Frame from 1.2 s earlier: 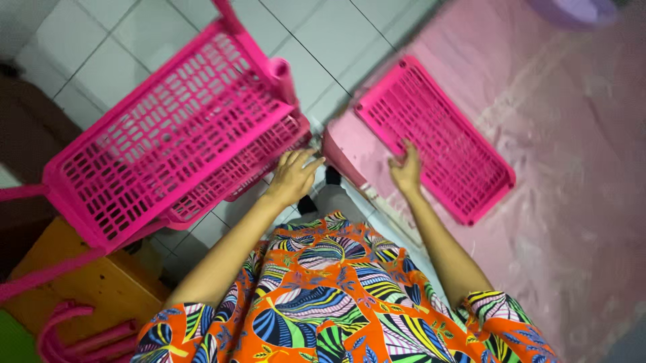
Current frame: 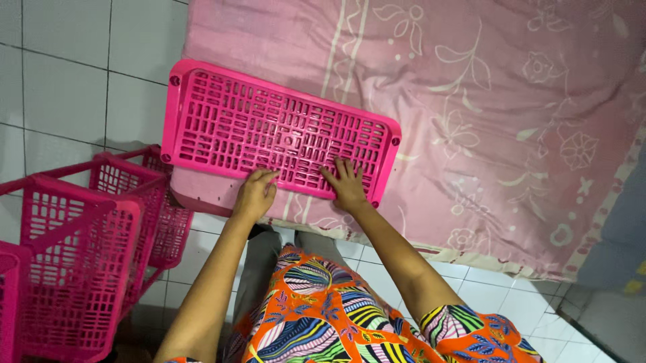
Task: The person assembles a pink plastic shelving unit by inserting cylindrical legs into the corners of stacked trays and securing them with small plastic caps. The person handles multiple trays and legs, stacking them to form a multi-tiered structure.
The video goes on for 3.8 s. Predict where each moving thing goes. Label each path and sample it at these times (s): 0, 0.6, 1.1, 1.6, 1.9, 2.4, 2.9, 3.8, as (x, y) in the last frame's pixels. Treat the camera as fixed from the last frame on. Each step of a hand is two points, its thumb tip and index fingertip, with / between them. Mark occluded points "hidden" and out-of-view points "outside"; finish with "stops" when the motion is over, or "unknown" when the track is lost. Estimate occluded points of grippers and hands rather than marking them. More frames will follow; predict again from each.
pink slotted plastic tray: (283, 135) (273, 133) (279, 151) (235, 103) (119, 107) outside outside outside
left hand: (273, 186)/(277, 171) (247, 165)/(208, 184) (299, 170)/(294, 156) (280, 158)/(270, 137) (191, 191)/(162, 149) outside outside outside
right hand: (335, 202)/(321, 167) (339, 207)/(333, 184) (335, 222)/(332, 201) (325, 208)/(324, 182) (291, 215)/(290, 176) (107, 231)/(87, 131) outside outside

